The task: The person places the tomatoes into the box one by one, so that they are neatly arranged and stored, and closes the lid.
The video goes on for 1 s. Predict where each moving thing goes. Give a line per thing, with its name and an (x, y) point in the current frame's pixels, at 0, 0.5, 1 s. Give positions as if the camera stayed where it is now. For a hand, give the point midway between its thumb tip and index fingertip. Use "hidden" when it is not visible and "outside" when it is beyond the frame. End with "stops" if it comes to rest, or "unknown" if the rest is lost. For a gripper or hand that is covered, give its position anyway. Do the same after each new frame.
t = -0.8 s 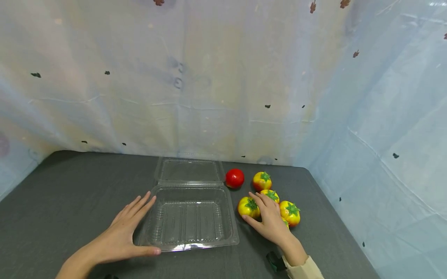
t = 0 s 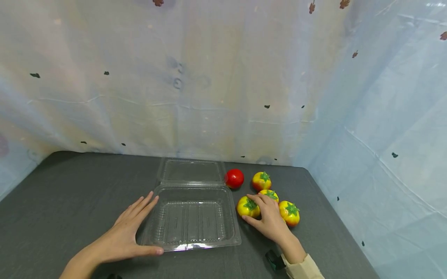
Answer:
yellow-red tomato: (248, 208) (250, 199) (244, 194)
right hand: (243, 208) (243, 199) (236, 194)

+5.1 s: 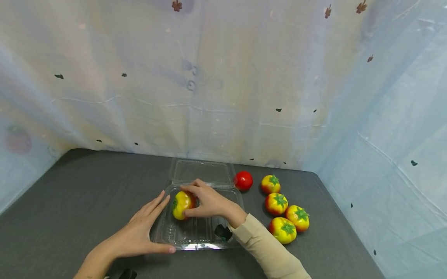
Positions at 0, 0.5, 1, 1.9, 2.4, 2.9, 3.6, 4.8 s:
right hand: (178, 202) (176, 202) (177, 204) (201, 190) (215, 178) (225, 173) (235, 171) (239, 177)

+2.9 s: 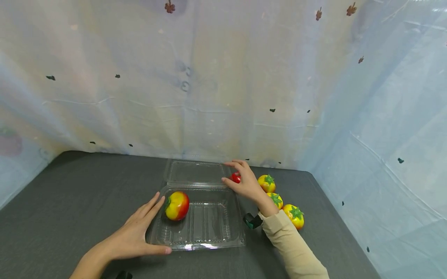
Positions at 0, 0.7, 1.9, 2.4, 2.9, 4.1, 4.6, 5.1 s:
right hand: (221, 173) (230, 171) (235, 177) (238, 179) (238, 179) (240, 176) (237, 179) (233, 185)

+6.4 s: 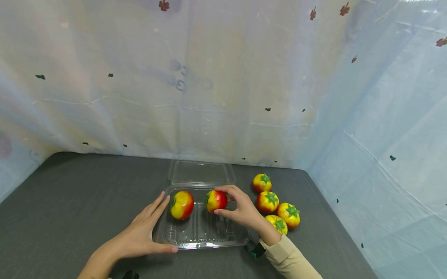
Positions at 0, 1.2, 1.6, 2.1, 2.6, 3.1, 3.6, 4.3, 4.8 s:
red-yellow tomato: (217, 201) (207, 206) stops
right hand: (212, 202) (201, 209) (202, 208) (200, 207) (204, 206) (214, 202) (229, 198) (246, 195) (255, 197)

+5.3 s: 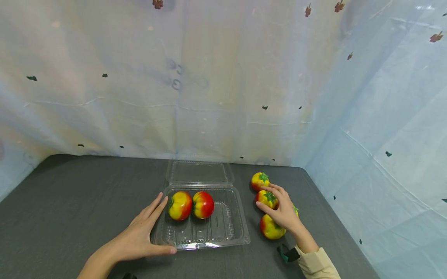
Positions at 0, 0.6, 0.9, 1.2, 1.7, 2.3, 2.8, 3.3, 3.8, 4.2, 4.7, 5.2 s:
yellow-red tomato: (266, 201) (266, 200) (266, 200) (266, 201) (264, 202) (264, 198) (261, 195) (255, 192) (249, 190) (243, 191) (236, 194) (230, 196)
right hand: (258, 197) (260, 199) (260, 199) (259, 200) (257, 200) (257, 199) (254, 196) (249, 193) (243, 191) (239, 192) (229, 196) (222, 197)

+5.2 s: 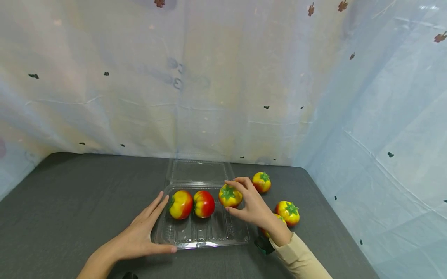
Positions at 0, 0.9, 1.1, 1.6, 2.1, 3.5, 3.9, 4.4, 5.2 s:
yellow-red tomato: (231, 196) (227, 200) (226, 202) stops
right hand: (223, 197) (218, 202) (217, 203) (216, 205) (216, 205) (242, 204) (249, 207) (256, 216) (262, 226)

